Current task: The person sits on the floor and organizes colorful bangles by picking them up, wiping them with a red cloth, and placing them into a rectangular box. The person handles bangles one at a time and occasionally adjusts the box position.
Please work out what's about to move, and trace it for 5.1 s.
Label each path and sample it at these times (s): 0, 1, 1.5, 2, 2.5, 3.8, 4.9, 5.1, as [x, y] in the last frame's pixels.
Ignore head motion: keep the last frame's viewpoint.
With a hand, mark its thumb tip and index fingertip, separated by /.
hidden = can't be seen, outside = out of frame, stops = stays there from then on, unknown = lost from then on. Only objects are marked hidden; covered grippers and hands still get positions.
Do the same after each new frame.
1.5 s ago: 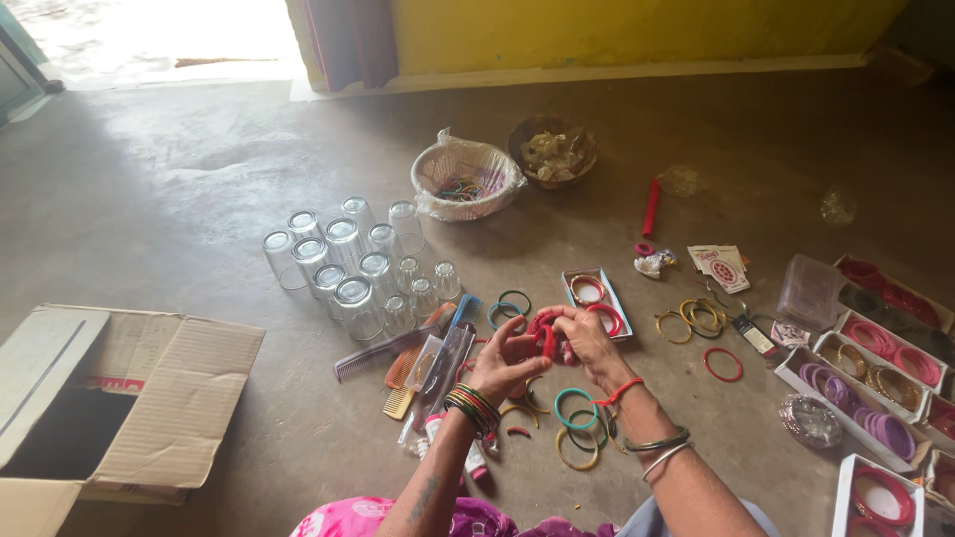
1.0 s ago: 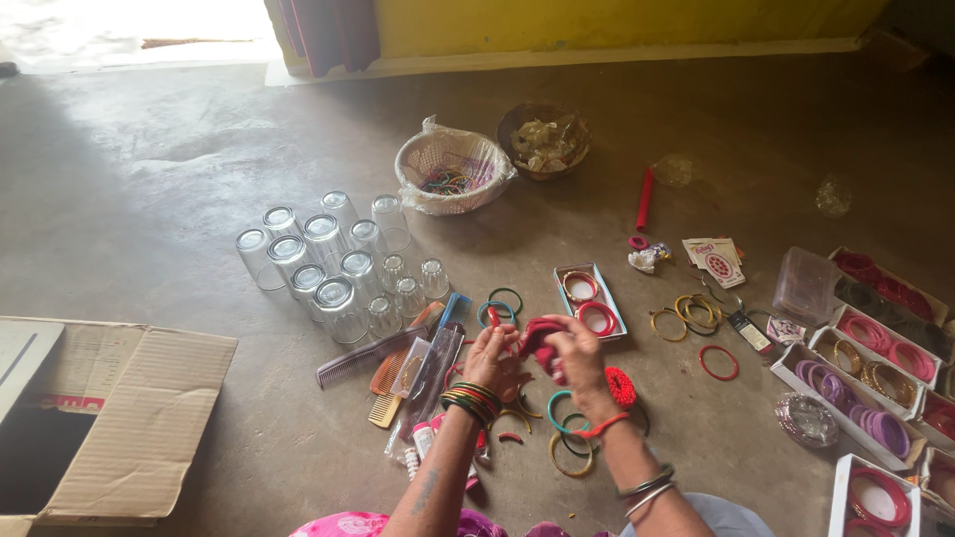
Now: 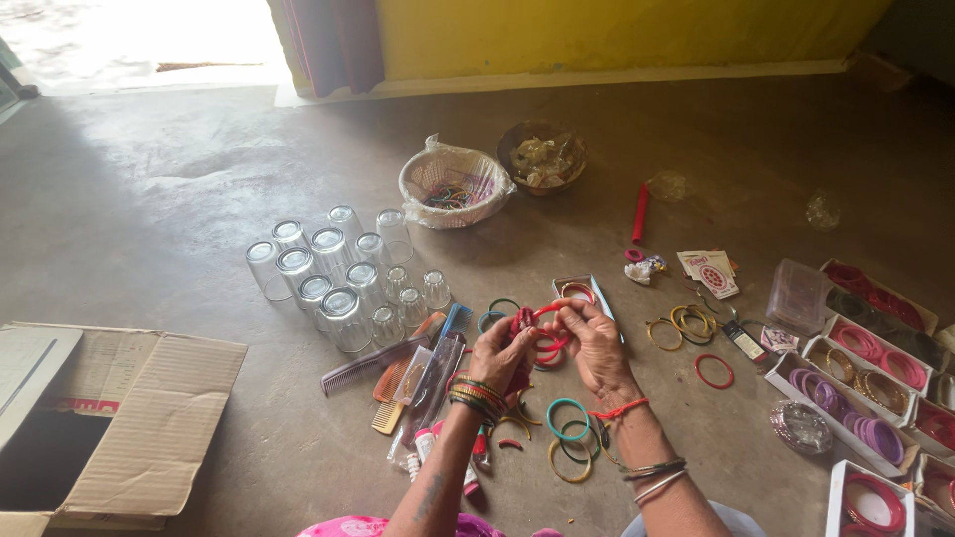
red cloth: [521, 358] [525, 365] [532, 370] [554, 389] [544, 405] stops
single red bangle: [552, 321] [555, 325] [551, 328] [572, 330] [594, 292] hidden hidden hidden
red and gold bangle stack: [576, 294] [576, 294] [576, 294] [576, 294] [576, 294] [587, 280] [567, 279] [557, 290]
left hand: [533, 331]/[533, 324] [536, 332]/[536, 333] [535, 341]/[534, 338] [561, 344]/[547, 328] [562, 317]/[557, 306] [560, 310]/[555, 297] [575, 288]/[569, 286] [566, 296]/[562, 292]
right hand: [562, 311]/[552, 304] [579, 310]/[565, 313] [564, 329]/[558, 322] [587, 332]/[585, 332] [606, 294]/[604, 295] [584, 293]/[585, 290] [567, 308]/[575, 290] [567, 310]/[590, 277]

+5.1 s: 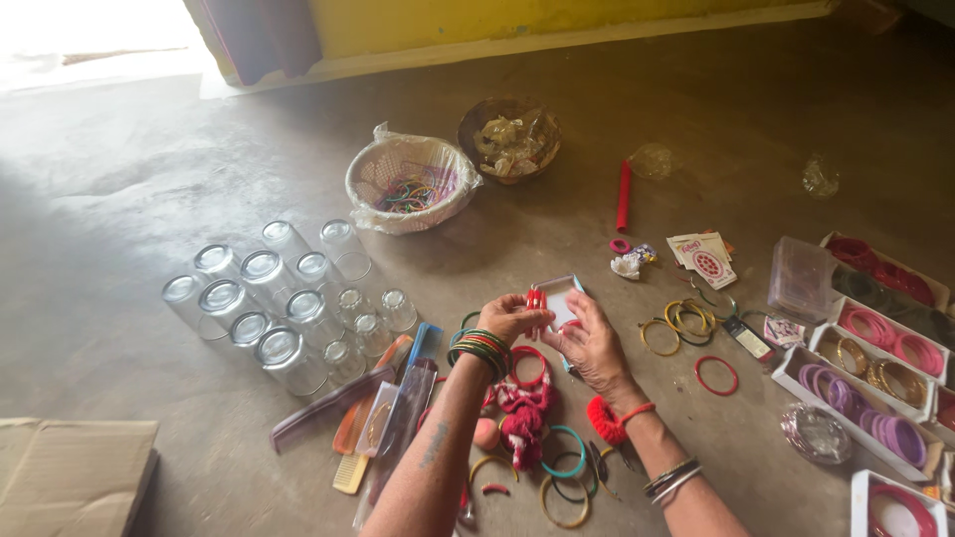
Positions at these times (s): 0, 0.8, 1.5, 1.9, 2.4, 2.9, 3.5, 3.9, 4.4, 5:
small white and blue bangle box: [566, 307] [566, 307] [566, 307] [566, 307] [566, 307] [566, 307] [566, 307] [566, 307] [559, 348] [550, 367]
red and gold bangle stack: [536, 306] [515, 422] [506, 413] [524, 385] [563, 357] [573, 304] [570, 296] [572, 291] [550, 333] [542, 347]
left hand: [546, 314]/[542, 306] [504, 423]/[521, 406] [501, 431]/[510, 404] [516, 402]/[525, 378] [563, 374]/[567, 351] [546, 313]/[545, 304] [549, 319]/[551, 314] [559, 317]/[551, 309] [541, 355]/[526, 343] [527, 363]/[519, 345]
right hand: [548, 336]/[573, 291] [519, 465]/[507, 388] [511, 468]/[508, 380] [542, 382]/[529, 368] [567, 357]/[557, 338] [590, 295]/[576, 288] [585, 283]/[583, 284] [580, 281]/[581, 278] [567, 324]/[563, 321] [554, 337]/[558, 322]

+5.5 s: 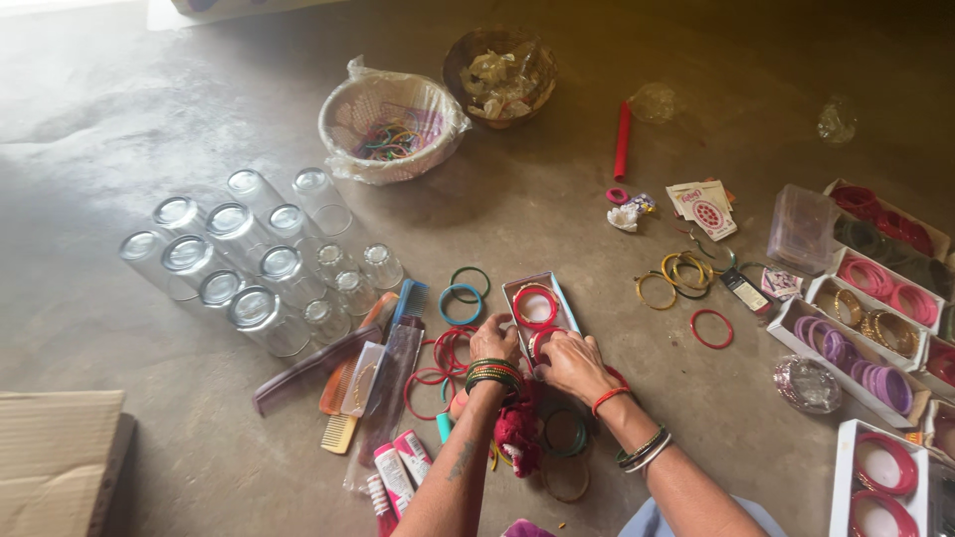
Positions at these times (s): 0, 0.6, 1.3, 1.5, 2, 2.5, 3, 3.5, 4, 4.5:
red bangle stack: [545, 346] [548, 344] [562, 361] [570, 364] [573, 370] [566, 361] [555, 345] [544, 339] [546, 337] [553, 345]
left hand: [512, 327]/[509, 317] [510, 335]/[506, 329] [555, 357]/[560, 359] [553, 363]/[562, 367] [559, 348]/[573, 358] [554, 343]/[568, 350] [534, 343]/[537, 344] [527, 340]/[528, 330] [524, 342]/[525, 339] [534, 341]/[530, 339]
right hand: [540, 371]/[542, 355] [540, 361]/[549, 358] [554, 397]/[573, 326] [557, 401]/[561, 334] [582, 387]/[558, 340] [565, 379]/[553, 340] [544, 368]/[551, 327] [538, 345]/[543, 307] [541, 352]/[553, 298] [555, 368]/[563, 321]

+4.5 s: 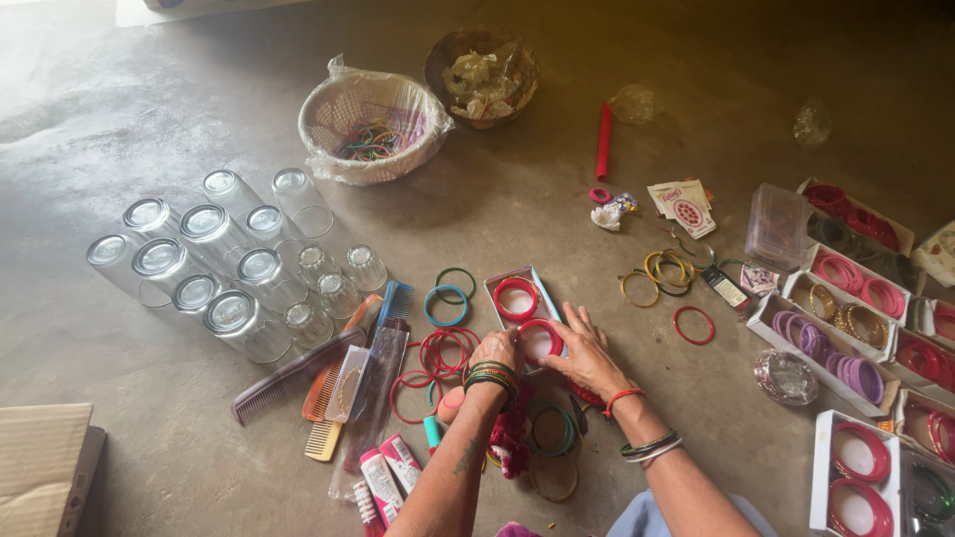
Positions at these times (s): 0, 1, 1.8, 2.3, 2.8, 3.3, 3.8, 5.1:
small white and blue bangle box: [528, 319] [531, 317] [538, 308] [569, 329] [659, 348] [807, 367] [903, 404] [760, 452]
red and gold bangle stack: [516, 298] [518, 296] [526, 278] [548, 278] [624, 277] [761, 292] [866, 337] [763, 422]
red bangle stack: [539, 342] [540, 340] [544, 330] [570, 342] [642, 356] [778, 370] [868, 411] [737, 465]
left hand: [520, 337]/[516, 336] [512, 328]/[496, 309] [521, 331]/[506, 306] [540, 338]/[518, 315] [607, 354]/[600, 330] [726, 366]/[718, 341] [820, 406]/[812, 376] [710, 455]/[702, 434]
right hand: [541, 364]/[548, 318] [566, 320]/[568, 307] [574, 321]/[568, 305] [619, 352]/[603, 323] [702, 369]/[681, 351] [854, 400]/[824, 377] outside/[920, 413] [778, 507]/[786, 484]

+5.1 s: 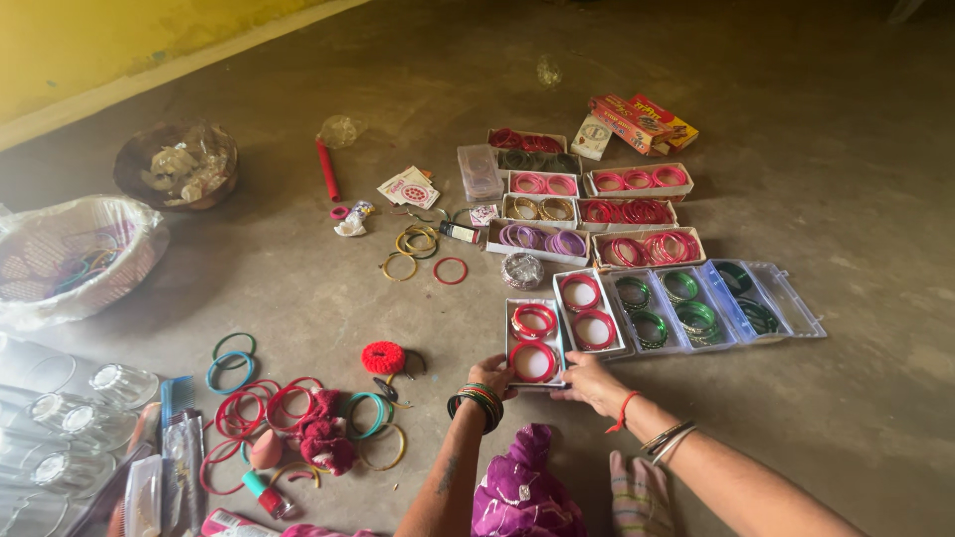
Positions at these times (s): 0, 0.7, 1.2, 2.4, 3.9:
small white and blue bangle box: [534, 343] [534, 334] [537, 327] [531, 323] [536, 332]
left hand: [513, 368]/[507, 356] [515, 358]/[509, 346] [512, 357]/[508, 341] [520, 357]/[508, 336] [323, 458]/[304, 432]
right hand: [561, 374]/[568, 355] [557, 356]/[561, 351] [556, 343]/[563, 343] [544, 351]/[544, 332] [362, 423]/[352, 415]

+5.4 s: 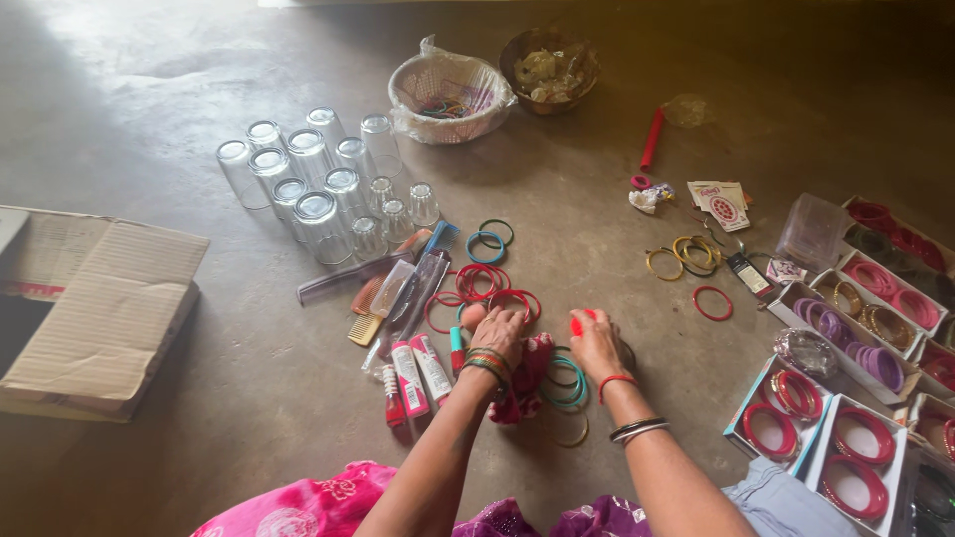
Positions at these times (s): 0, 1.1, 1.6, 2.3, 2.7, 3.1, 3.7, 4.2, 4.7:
red cloth: [524, 380] [506, 348] [560, 335] [522, 353] [524, 336] [528, 341] [508, 317] [485, 350] [485, 361]
orange-red bangle: hidden [481, 319] [502, 316] [511, 336] [511, 337] [492, 332] [487, 337] [474, 336] [477, 335]
left hand: [522, 340]/[520, 323] [493, 337]/[489, 330] [516, 329]/[515, 337] [501, 338]/[510, 342] [500, 349]/[511, 341] [490, 343]/[500, 332] [471, 329]/[479, 326] [459, 330]/[470, 310] [464, 324]/[483, 323]
right hand: [575, 341]/[574, 313] [499, 327]/[496, 319] [556, 331]/[553, 300] [518, 338]/[498, 317] [525, 340]/[505, 311] [523, 345]/[505, 312] [504, 323]/[508, 294] [511, 366]/[488, 357] [497, 371]/[477, 343]

